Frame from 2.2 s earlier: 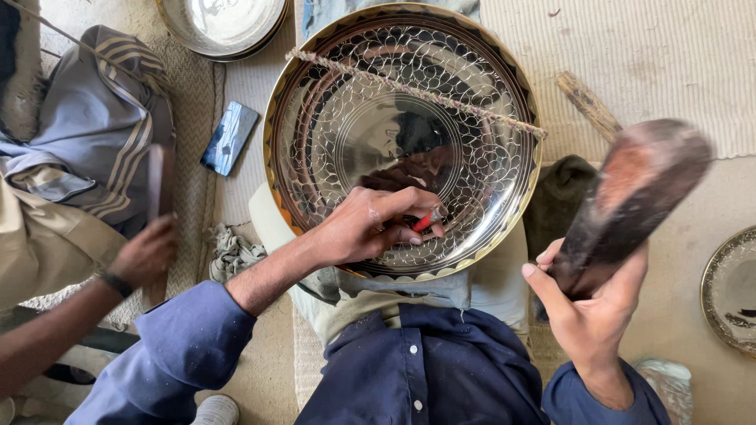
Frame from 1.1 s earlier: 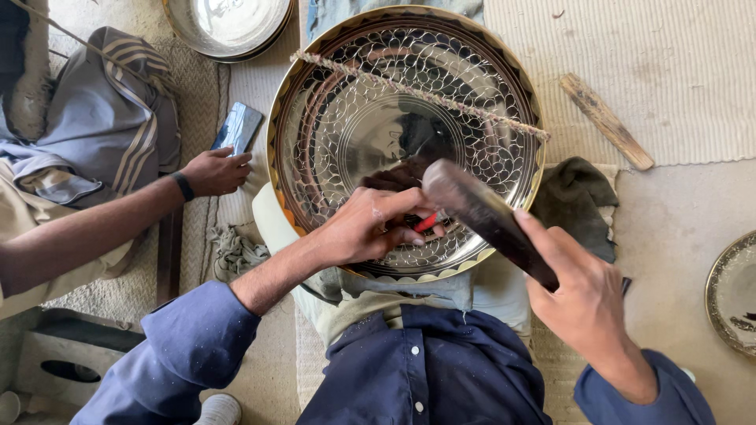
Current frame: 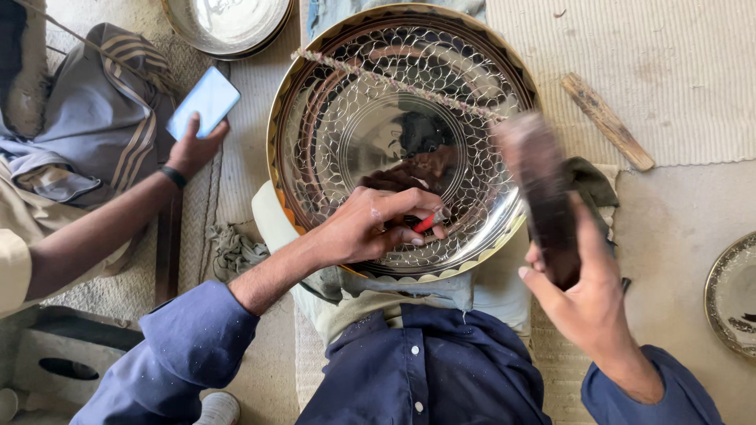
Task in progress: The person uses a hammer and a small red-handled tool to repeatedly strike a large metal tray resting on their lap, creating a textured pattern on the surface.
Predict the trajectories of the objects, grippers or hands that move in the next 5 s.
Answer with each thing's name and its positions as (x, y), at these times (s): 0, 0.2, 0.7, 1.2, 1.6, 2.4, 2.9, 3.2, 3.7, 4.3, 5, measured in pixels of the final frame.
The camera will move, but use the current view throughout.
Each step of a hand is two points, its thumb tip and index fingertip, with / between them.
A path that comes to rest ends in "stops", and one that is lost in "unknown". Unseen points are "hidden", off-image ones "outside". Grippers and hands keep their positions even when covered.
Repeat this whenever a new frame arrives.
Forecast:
dark wooden mallet: (548, 210) (524, 218) (661, 200) (545, 213) (562, 216) (515, 225) (518, 217) (560, 200) (591, 262) (652, 260) (506, 240)
small red-handled punch: (426, 222) (428, 224) (430, 222) (418, 202) (423, 212) (426, 217) (426, 218) (427, 218) (415, 199) (422, 215) (424, 220)
left hand: (421, 243)/(440, 206) (421, 242)/(443, 206) (425, 242)/(444, 205) (419, 221)/(428, 185) (418, 231)/(432, 193) (420, 234)/(437, 202) (419, 232)/(440, 202) (413, 228)/(437, 201) (418, 222)/(419, 187) (412, 229)/(431, 196) (410, 231)/(436, 205)
right hand: (526, 266)/(560, 188) (529, 264)/(555, 197) (556, 253)/(647, 201) (520, 263)/(568, 196) (534, 251)/(608, 200) (545, 248)/(520, 200) (530, 260)/(540, 188) (547, 249)/(587, 180) (513, 264)/(545, 243) (567, 276)/(682, 256) (536, 266)/(523, 223)

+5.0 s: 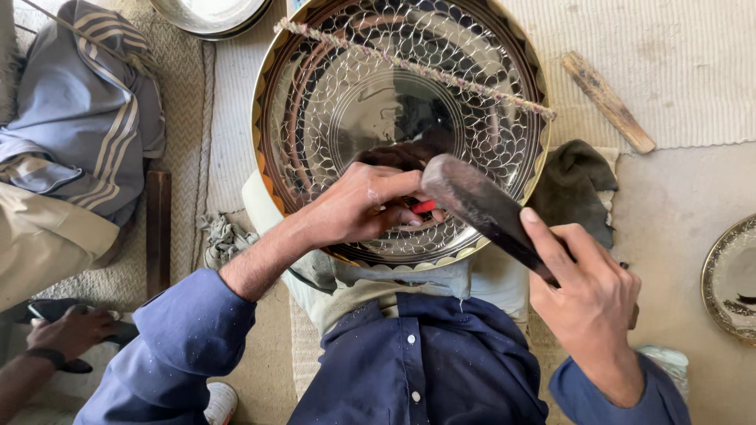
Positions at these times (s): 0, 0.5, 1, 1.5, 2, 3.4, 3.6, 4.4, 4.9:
dark wooden mallet: (510, 227) (518, 219) (563, 209) (554, 220) (523, 223) (564, 201) (553, 203) (549, 207) (624, 160)
small red-handled punch: (424, 207) (422, 203) (424, 203) (428, 193) (427, 199) (430, 202) (429, 203) (424, 176) (425, 181)
left hand: (409, 218)/(437, 191) (404, 214)/(439, 185) (405, 215)/(433, 185) (421, 207)/(444, 174) (420, 215)/(442, 187) (422, 220)/(445, 186) (420, 220)/(443, 188) (428, 196)/(424, 157) (424, 198)/(430, 162)
right hand: (540, 253)/(529, 209) (548, 253)/(557, 198) (539, 256)/(575, 189) (540, 252)/(594, 212) (556, 250)/(542, 206) (554, 246)/(592, 176) (562, 236)/(588, 176) (589, 223)/(563, 174) (590, 207)/(650, 137)

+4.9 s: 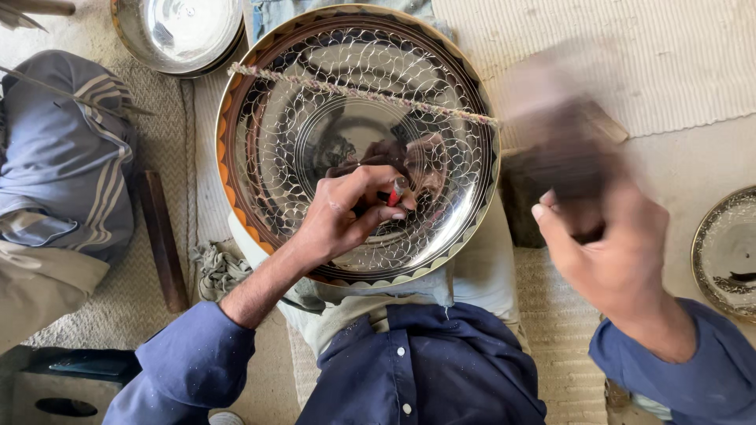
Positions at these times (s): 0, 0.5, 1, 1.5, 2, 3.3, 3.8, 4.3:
dark wooden mallet: (569, 159) (502, 194) (512, 161) (499, 195) (487, 189) (528, 185) (502, 194) (528, 175)
left hand: (397, 211)/(397, 177) (396, 214)/(400, 182) (402, 214)/(404, 178) (403, 219)/(408, 191) (404, 219)/(409, 183) (395, 224)/(411, 186) (387, 220)/(408, 189) (390, 216)/(401, 182)
right hand: (547, 205)/(586, 137) (535, 212)/(493, 160) (524, 219)/(536, 143) (540, 215)/(495, 159) (526, 217)/(511, 154) (528, 234)/(559, 161) (527, 229)/(528, 164) (519, 231)/(545, 149)

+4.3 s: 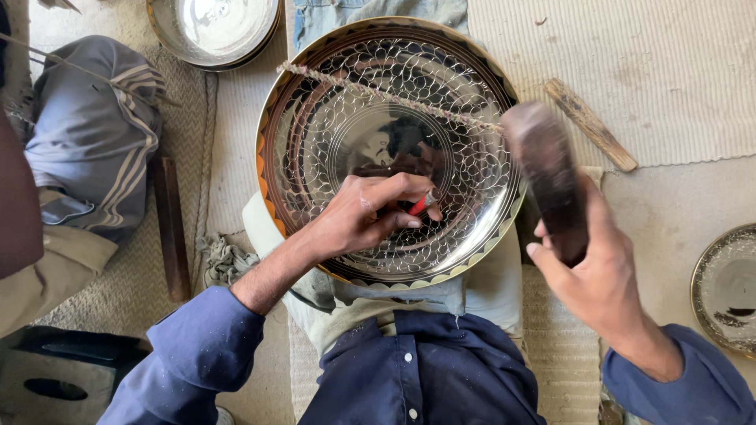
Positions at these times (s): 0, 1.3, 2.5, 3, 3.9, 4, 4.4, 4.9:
dark wooden mallet: (552, 189) (514, 210) (592, 229) (520, 228) (519, 228) (482, 237) (544, 215) (469, 244)
small red-handled punch: (419, 205) (414, 212) (415, 235) stops
left hand: (412, 219)/(428, 185) (409, 225)/(426, 192) (405, 254)/(426, 214) stops
right hand: (538, 243)/(572, 165) (546, 244)/(550, 188) (540, 310)/(562, 242) (502, 294)/(522, 222) (502, 294)/(520, 226) (497, 298)/(513, 226) (492, 305)/(508, 236) (504, 304)/(529, 236)

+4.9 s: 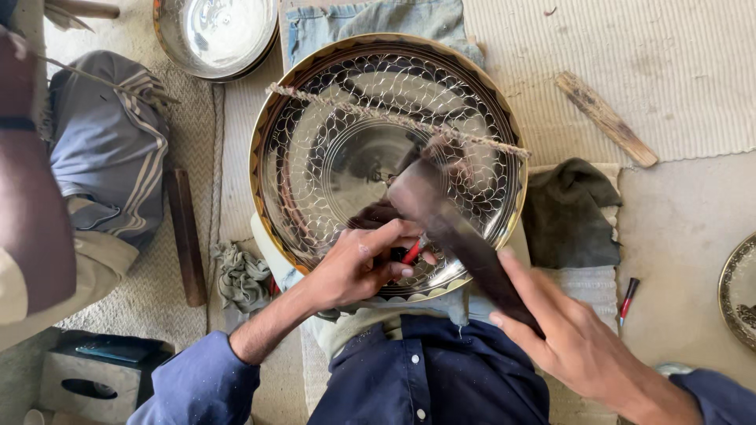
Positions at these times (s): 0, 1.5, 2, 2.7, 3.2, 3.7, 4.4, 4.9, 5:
dark wooden mallet: (472, 254) (506, 264) (489, 273) (658, 226) (506, 256) (522, 251) (506, 255) (513, 260) (580, 223)
left hand: (409, 271)/(424, 232) (417, 281)/(442, 238) (417, 280)/(438, 245) (418, 273)/(432, 234) (422, 272)/(437, 228) (420, 270)/(435, 230) stops
right hand: (510, 317)/(535, 245) (519, 322)/(553, 250) (508, 327)/(534, 257) (590, 310)/(643, 233) (516, 305)/(534, 231) (517, 294)/(544, 222) (511, 299)/(528, 225) (518, 303)/(536, 230) (533, 292)/(557, 217)

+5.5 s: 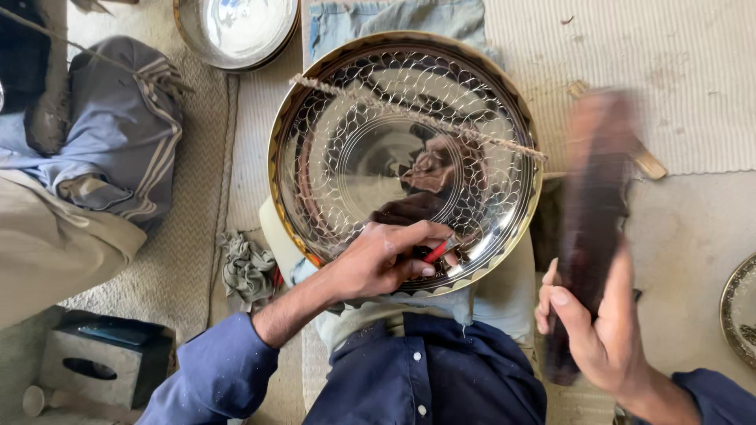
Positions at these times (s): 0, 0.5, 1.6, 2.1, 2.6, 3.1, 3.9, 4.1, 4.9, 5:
dark wooden mallet: (588, 236) (579, 246) (521, 267) (550, 262) (563, 295) (672, 279) (544, 235) (565, 225) (521, 243) (512, 251)
left hand: (432, 272)/(448, 237) (433, 274)/(449, 238) (432, 274)/(452, 238) (428, 276)/(451, 245) (429, 266)/(435, 224) (435, 273)/(453, 231) (438, 276)/(452, 232) (437, 275)/(453, 232) (435, 276)/(454, 239) (433, 274)/(450, 238)
right hand: (536, 298)/(560, 231) (534, 303)/(566, 234) (529, 325)/(553, 255) (528, 323)/(564, 257) (501, 309)/(520, 286) (562, 311)/(626, 274) (544, 298)/(564, 229) (544, 297)/(567, 224) (543, 291)/(571, 222) (535, 300)/(543, 240)

